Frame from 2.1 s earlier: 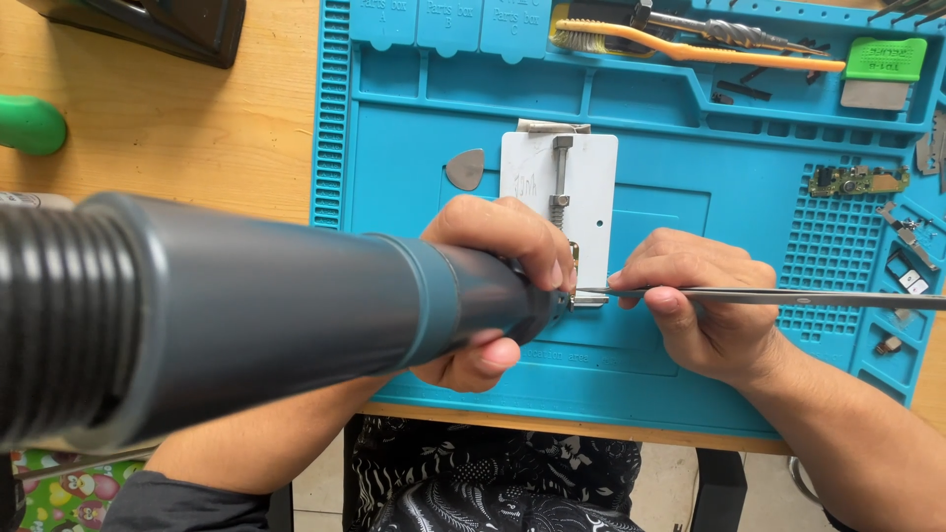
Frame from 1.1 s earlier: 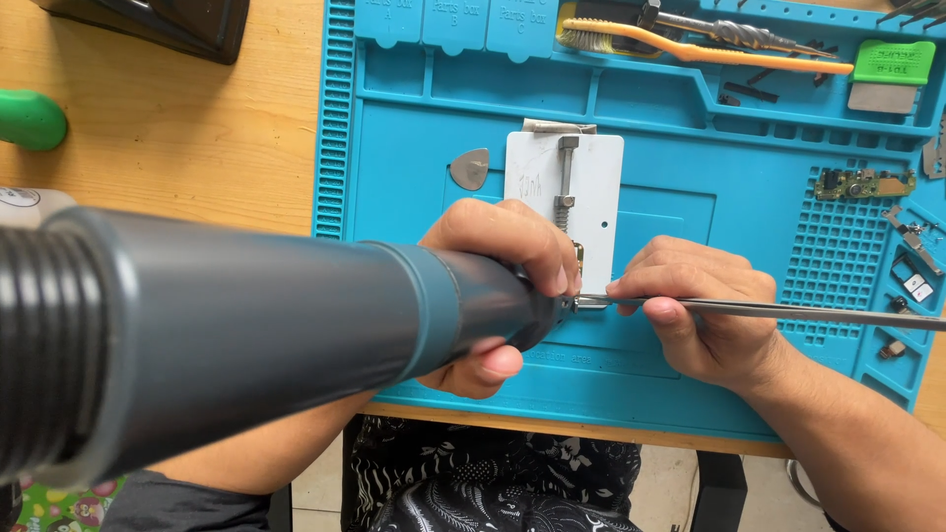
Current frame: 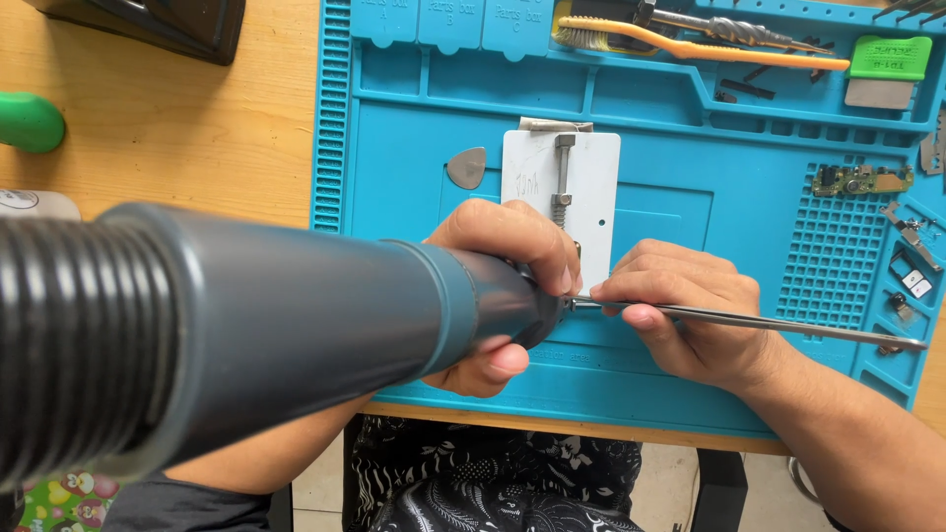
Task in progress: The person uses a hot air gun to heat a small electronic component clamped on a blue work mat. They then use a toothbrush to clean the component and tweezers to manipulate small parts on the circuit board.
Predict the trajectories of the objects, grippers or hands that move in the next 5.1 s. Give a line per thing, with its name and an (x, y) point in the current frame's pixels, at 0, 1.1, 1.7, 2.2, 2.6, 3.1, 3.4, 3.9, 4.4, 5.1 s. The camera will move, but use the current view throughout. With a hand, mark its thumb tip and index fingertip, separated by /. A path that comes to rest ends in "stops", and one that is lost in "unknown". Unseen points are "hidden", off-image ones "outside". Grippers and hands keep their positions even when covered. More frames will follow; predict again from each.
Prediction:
dark gray hot air gun: (355, 315) (397, 308) (397, 301) (395, 307) (388, 293) (398, 304) (402, 300) (411, 312) (417, 333) (361, 329)
long metal tweezers: (746, 321) (751, 322) (754, 322) (759, 321) (755, 322) (752, 320) (753, 320) (767, 316) (771, 309) (774, 282)
left hand: (518, 361)/(547, 272) (524, 356)/(560, 276) (526, 356)/(562, 269) (528, 354)/(561, 263) (528, 347)/(558, 257) (532, 351)/(560, 259) (533, 350)/(562, 259) (539, 356)/(570, 270) (537, 371)/(573, 286) (527, 366)/(558, 276)
right hand: (636, 309)/(601, 297) (637, 311)/(601, 299) (642, 310)/(604, 298) (642, 310)/(608, 299) (640, 309)/(605, 298) (639, 310)/(603, 298) (638, 310)/(602, 298) (646, 303)/(611, 295) (661, 296)/(621, 288) (678, 277)/(648, 270)

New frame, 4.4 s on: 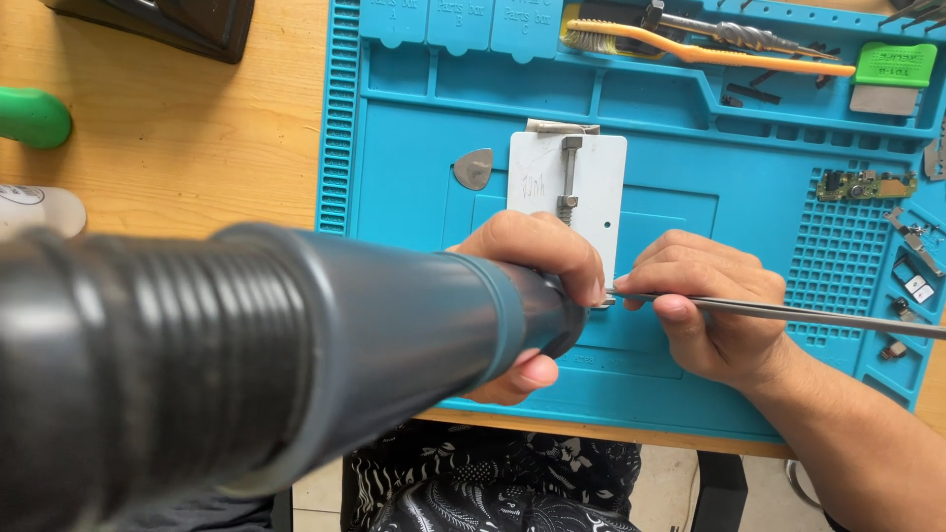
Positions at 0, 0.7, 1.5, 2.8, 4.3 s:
dark gray hot air gun: (426, 332) (371, 327) (430, 346) (412, 328) (371, 320)
long metal tweezers: (776, 312) (779, 285) (780, 295) (763, 311) (771, 310)
left hand: (546, 371)/(581, 287) (537, 366)/(567, 277) (553, 373)/(583, 292) (548, 362)/(576, 276) (540, 358)/(570, 268)
right hand: (667, 298)/(626, 290) (683, 280)/(652, 273) (674, 290)/(634, 286) (658, 302)/(625, 299) (666, 299)/(633, 296)

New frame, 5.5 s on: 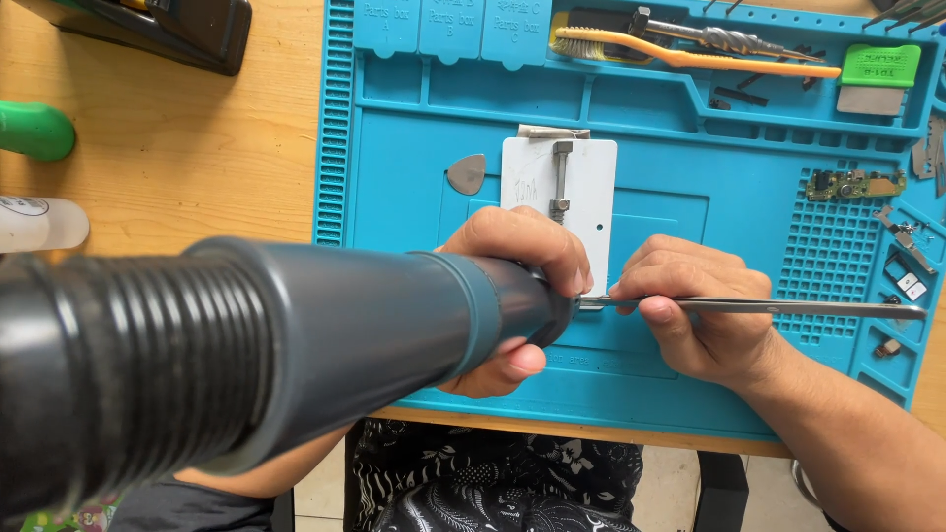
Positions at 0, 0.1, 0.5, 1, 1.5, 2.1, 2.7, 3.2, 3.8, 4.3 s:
dark gray hot air gun: (402, 327) (400, 326) (401, 332) (404, 341) (384, 349) (390, 357) (366, 343) (326, 227) (343, 280) (294, 285)
long metal tweezers: (754, 306) (754, 306) (754, 308) (756, 311) (757, 311) (759, 311) (763, 320) (779, 251) (769, 217) (704, 220)
left hand: (534, 361)/(563, 276) (534, 359)/(563, 275) (537, 359)/(564, 279) (537, 366)/(565, 285) (531, 369)/(562, 283) (535, 375)/(564, 289) (522, 361)/(550, 273) (477, 312)/(449, 249) (434, 328)/(130, 178) (406, 340)/(200, 195)
right hand: (651, 298)/(620, 296) (651, 299)/(620, 296) (652, 300)/(620, 297) (650, 303)/(622, 300) (650, 303)/(622, 300) (654, 303)/(624, 299) (667, 300)/(633, 278) (725, 238)/(682, 198) (731, 200)/(687, 145) (690, 196)/(666, 167)

